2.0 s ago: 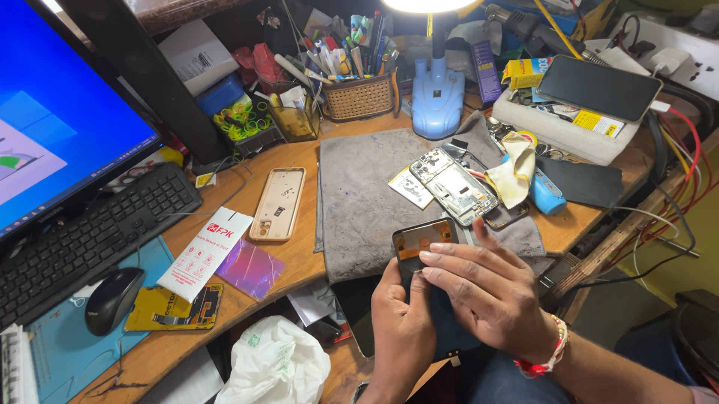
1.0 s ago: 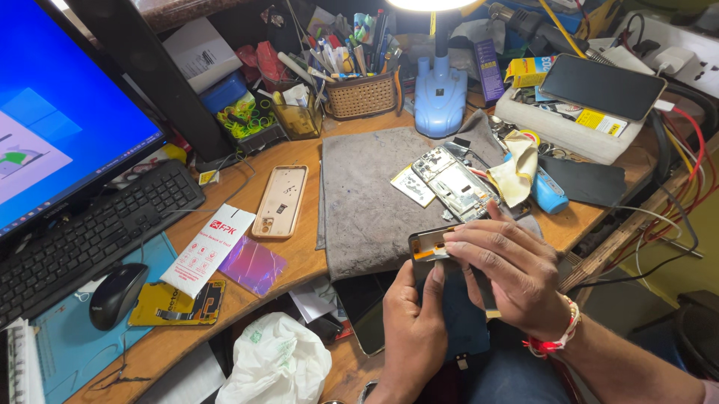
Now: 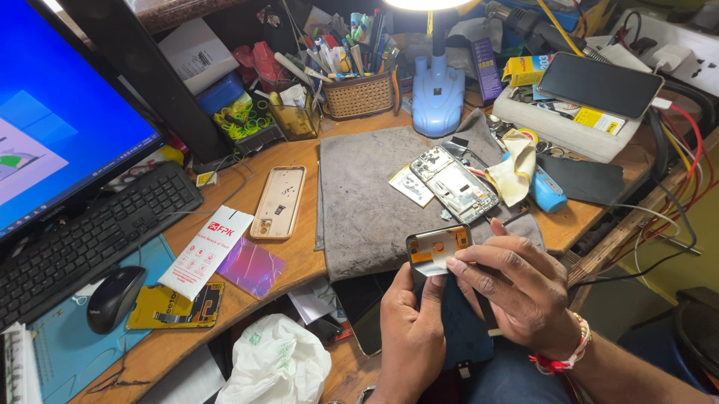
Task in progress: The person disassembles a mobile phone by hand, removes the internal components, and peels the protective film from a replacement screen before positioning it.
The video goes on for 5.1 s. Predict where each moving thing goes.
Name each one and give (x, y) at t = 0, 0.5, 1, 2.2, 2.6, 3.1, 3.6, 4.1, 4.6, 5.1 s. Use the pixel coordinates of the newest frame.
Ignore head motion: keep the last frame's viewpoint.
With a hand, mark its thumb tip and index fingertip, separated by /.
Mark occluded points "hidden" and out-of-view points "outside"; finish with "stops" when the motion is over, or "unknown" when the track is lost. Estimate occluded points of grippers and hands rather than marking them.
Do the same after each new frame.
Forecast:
left hand: (440, 273)/(447, 259) (441, 273)/(448, 259) (440, 273)/(448, 260) (402, 261)/(435, 257) (409, 261)/(438, 267) (417, 263)/(437, 262) (455, 291)/(449, 255) (452, 282)/(449, 254) stops
right hand: (457, 279)/(449, 264) (462, 277)/(449, 261) (473, 274)/(448, 257) (466, 284)/(463, 277) (473, 292)/(463, 281) (472, 292)/(460, 284) (454, 282)/(456, 265) (469, 282)/(467, 265) (473, 269)/(467, 264) (480, 281)/(467, 270)

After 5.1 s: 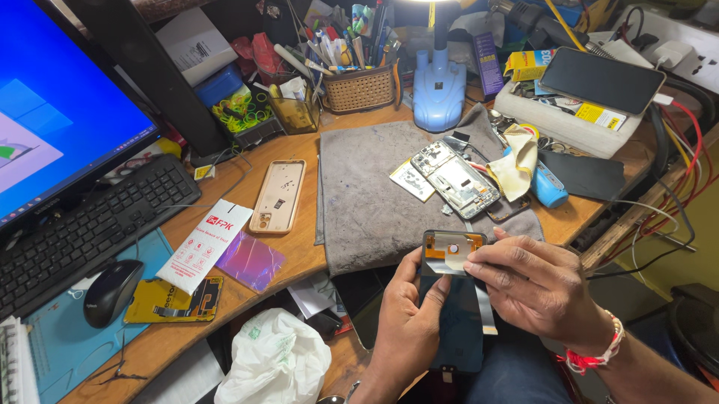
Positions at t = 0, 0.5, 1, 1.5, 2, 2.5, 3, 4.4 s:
left hand: (452, 277)/(448, 248) (452, 280)/(447, 247) (451, 282)/(448, 249) (450, 282)/(446, 247) (445, 279)/(440, 244) (444, 279)/(437, 244) (436, 266)/(441, 248) (431, 251)/(433, 256)
right hand: (482, 276)/(469, 266) (480, 280)/(469, 264) (480, 281)/(469, 266) (481, 279)/(465, 267) (479, 286)/(467, 276) (476, 293)/(467, 276) (480, 295)/(467, 277) (456, 246)/(441, 250)

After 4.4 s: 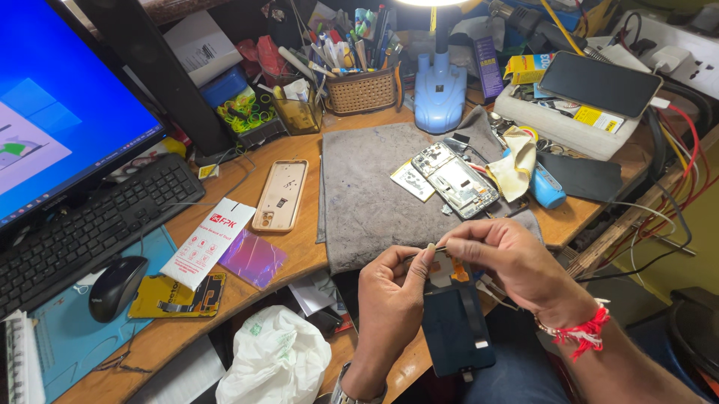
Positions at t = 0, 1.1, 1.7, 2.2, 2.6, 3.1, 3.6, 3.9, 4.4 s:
replacement phone screen with blue film: (452, 311) (471, 274) (543, 179) (528, 122) (546, 125) (471, 158) (429, 148) (420, 151) (423, 149)
opened phone chassis with exposed circuitry: (455, 181) (455, 181) (455, 181) (464, 165) (449, 159) (404, 153) (380, 158) (386, 158) (395, 165)
left hand: (431, 251)/(434, 256) (422, 238)/(424, 243) (463, 217)/(432, 208) (485, 169)/(417, 143) (463, 169)/(396, 141) (398, 162)/(402, 132) (381, 176)/(369, 128) (391, 180)/(364, 129) (403, 185)/(366, 133)
right hand: (456, 246)/(441, 249) (474, 265)/(456, 214) (531, 209)/(516, 164) (560, 143)/(515, 125) (579, 137)/(540, 118) (498, 184)/(479, 165) (450, 196)/(443, 152) (448, 197)/(438, 146) (444, 198)/(443, 139)

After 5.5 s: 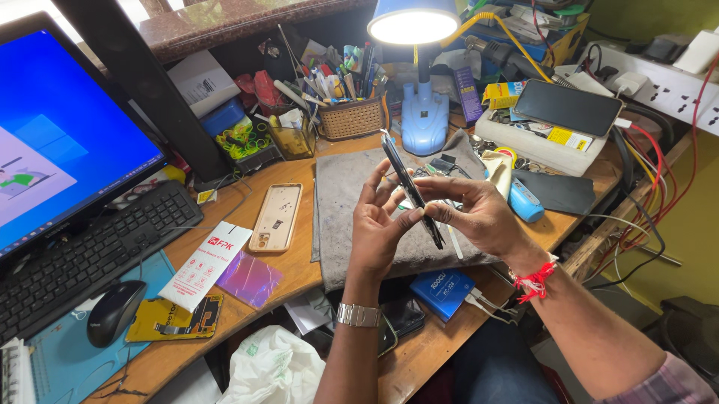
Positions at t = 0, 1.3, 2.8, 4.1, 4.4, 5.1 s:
opened phone chassis with exposed circuitry: (409, 191) (420, 222) (440, 234) (441, 244) stops
left hand: (424, 213)/(389, 160) (405, 212)/(419, 210) (428, 229)/(430, 225) (434, 238)/(436, 235) (437, 239)/(438, 233) (434, 233)/(436, 230)
right hand: (429, 212)/(416, 185) (435, 224)/(429, 202) (425, 211)/(425, 181) (432, 221)/(429, 188) (433, 222)/(430, 187) (429, 220)/(437, 186)

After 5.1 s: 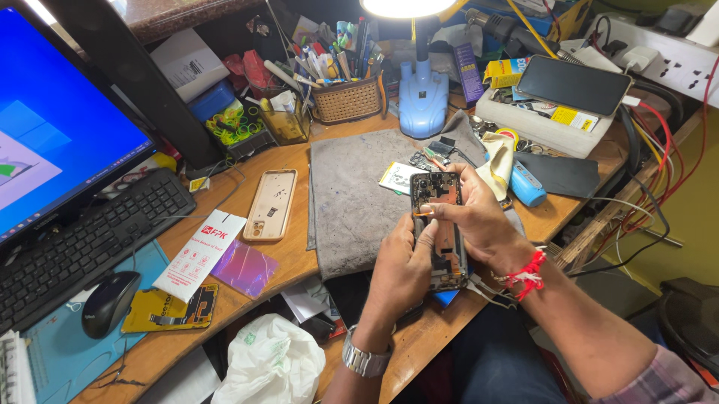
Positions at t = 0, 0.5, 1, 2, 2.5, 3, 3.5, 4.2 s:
opened phone chassis with exposed circuitry: (439, 231) (437, 236) (446, 239) (449, 238) (469, 245) (471, 246) (461, 245) (459, 245)
left hand: (432, 223)/(434, 219) (428, 227)/(436, 228) (437, 238)/(441, 230) (435, 229)/(429, 228) (448, 248)/(442, 237) (449, 252)/(446, 241) (443, 241)/(442, 234) (443, 241)/(438, 230)
right hand: (427, 208)/(436, 172) (429, 212)/(435, 178) (438, 215)/(444, 175) (445, 216)/(464, 185) (467, 240)/(497, 191) (467, 240)/(494, 187) (461, 231)/(481, 187) (456, 230)/(483, 189)

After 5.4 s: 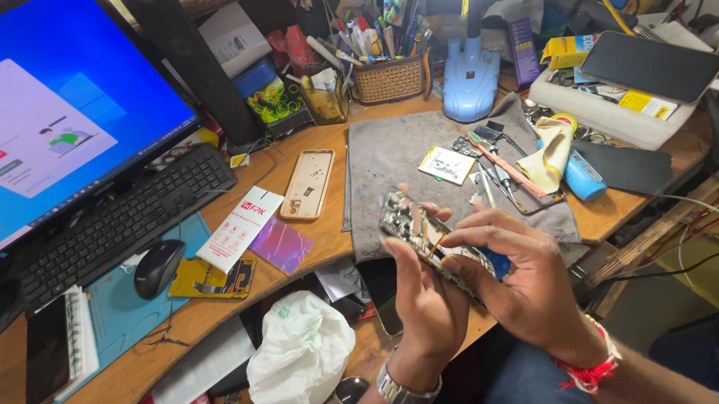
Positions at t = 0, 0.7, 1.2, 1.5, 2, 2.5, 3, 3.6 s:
opened phone chassis with exposed circuitry: (433, 245) (405, 210) (409, 214) (415, 220) (416, 230) (422, 232) (423, 237) (428, 233)
left hand: (382, 243)/(409, 196) (368, 213)/(370, 167) (366, 231)/(370, 172) (371, 246)/(370, 175) (386, 271)/(363, 184) (388, 274)/(369, 186) (383, 281)/(367, 189) (396, 270)/(382, 189)
right hand: (448, 264)/(449, 243) (423, 233)/(408, 203) (428, 251)/(411, 217) (436, 256)/(417, 225) (445, 269)/(425, 236) (457, 271)/(433, 238) (458, 276)/(434, 245) (450, 288)/(444, 255)

